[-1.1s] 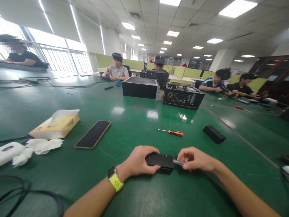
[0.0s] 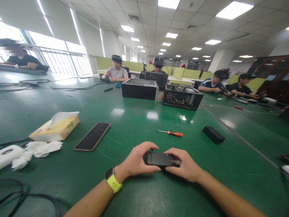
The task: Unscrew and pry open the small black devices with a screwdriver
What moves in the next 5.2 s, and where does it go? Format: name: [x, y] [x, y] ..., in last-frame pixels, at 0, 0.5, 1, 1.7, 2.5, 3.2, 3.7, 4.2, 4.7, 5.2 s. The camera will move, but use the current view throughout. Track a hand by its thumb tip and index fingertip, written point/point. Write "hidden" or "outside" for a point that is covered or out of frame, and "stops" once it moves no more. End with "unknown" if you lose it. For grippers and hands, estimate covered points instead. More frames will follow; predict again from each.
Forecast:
small black rectangular device: [161, 160] [185, 142] [198, 132] [197, 132] [189, 123] stops
small black rectangular device: [214, 134] [214, 134] [214, 134] [214, 134] [212, 134] [159, 160] [157, 161] [159, 162] [156, 162] [154, 164]
orange and black screwdriver: [173, 133] [173, 133] [173, 133] [173, 133] [173, 133] [173, 133] [173, 133] [176, 129] [184, 140] [184, 140]
slim clear-handled screwdriver: [174, 162] [195, 144] [207, 134] [213, 135] [220, 136] [184, 144] [182, 144] [179, 145] stops
left hand: [158, 168]/[158, 150] [156, 157]/[155, 145] [156, 157]/[156, 147] [156, 158]/[156, 149] [156, 157]/[156, 150] [160, 170]/[159, 146] [160, 165]/[158, 153] stops

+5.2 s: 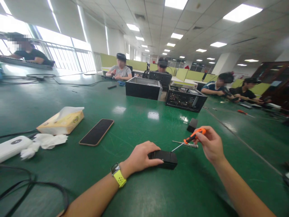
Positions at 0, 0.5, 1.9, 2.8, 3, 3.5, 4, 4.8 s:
orange and black screwdriver: [189, 139] [183, 136] [188, 140] [180, 142] [177, 144] [180, 145] [178, 142] [187, 136]
right hand: [195, 132]/[197, 130] [187, 131]/[185, 129] [189, 131]/[204, 140] [183, 135]/[186, 137] [187, 140]/[181, 133] [184, 139]/[189, 139] [184, 138]/[183, 135] [187, 130]/[191, 132]

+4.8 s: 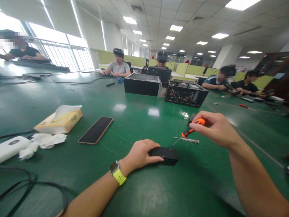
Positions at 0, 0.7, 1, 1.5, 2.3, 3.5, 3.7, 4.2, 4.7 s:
orange and black screwdriver: [187, 132] [184, 133] [187, 136] [183, 133] [176, 141] [171, 137] stops
slim clear-handled screwdriver: [187, 140] [187, 140] [187, 140] [187, 140] hidden [189, 160] [187, 162] [188, 155] [182, 158]
right hand: [188, 126]/[192, 128] [187, 128]/[187, 127] [188, 129]/[186, 126] [187, 131]/[183, 123] [180, 144]/[181, 141] [193, 161]/[191, 162] [194, 162]/[192, 163] [191, 155]/[189, 158] [185, 163]/[189, 167]

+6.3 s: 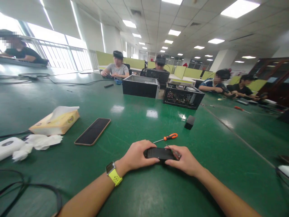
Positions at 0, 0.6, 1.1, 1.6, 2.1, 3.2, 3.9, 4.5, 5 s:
small black rectangular device: [190, 122] [190, 122] [188, 123] [180, 124] [160, 157] stops
small black rectangular device: [161, 155] [215, 136] stops
orange and black screwdriver: [168, 138] [168, 138] [168, 138] [168, 138] [168, 138] [168, 138] [168, 138] [189, 133] [187, 138]
slim clear-handled screwdriver: [175, 153] [230, 138] [198, 119] [188, 125] [175, 140] [180, 142] stops
left hand: [159, 162]/[157, 149] [157, 153]/[157, 142] [157, 153]/[157, 143] [156, 151]/[156, 141] [160, 163]/[158, 152] stops
right hand: [164, 164]/[163, 150] [219, 135]/[224, 138] [191, 121]/[200, 124] [185, 127]/[186, 128] [176, 146]/[174, 146] [183, 145]/[180, 140] [177, 136]/[175, 129] [198, 127]/[195, 131] [196, 130]/[193, 134]

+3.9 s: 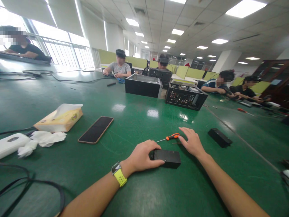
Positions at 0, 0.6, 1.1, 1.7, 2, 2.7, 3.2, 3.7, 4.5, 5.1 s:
orange and black screwdriver: [171, 137] [194, 135] [193, 140] [192, 140] [189, 137] [191, 141] [190, 141] [189, 139] [185, 144] [186, 144]
right hand: [180, 137]/[178, 130] [202, 129]/[199, 133] [200, 132]/[197, 135] [197, 135]/[199, 133] [194, 136]/[190, 130] [195, 137]/[201, 139] [195, 140]/[190, 133] [193, 137]/[190, 131] [188, 137]/[189, 138] [188, 137]/[189, 138]

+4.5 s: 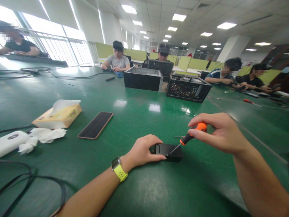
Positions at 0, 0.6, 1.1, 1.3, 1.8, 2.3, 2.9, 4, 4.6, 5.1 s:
orange and black screwdriver: [187, 139] [188, 138] [184, 139] [187, 141] [189, 144] [187, 143] [187, 142] [185, 141] [185, 143] [182, 144]
right hand: [190, 131]/[191, 131] [190, 131]/[191, 131] [192, 136]/[187, 127] [191, 137]/[188, 129] [189, 136]/[187, 131] [192, 137]/[186, 129] [194, 139]/[186, 129] [193, 139]/[188, 129] [192, 143]/[193, 138] [189, 140]/[190, 138]

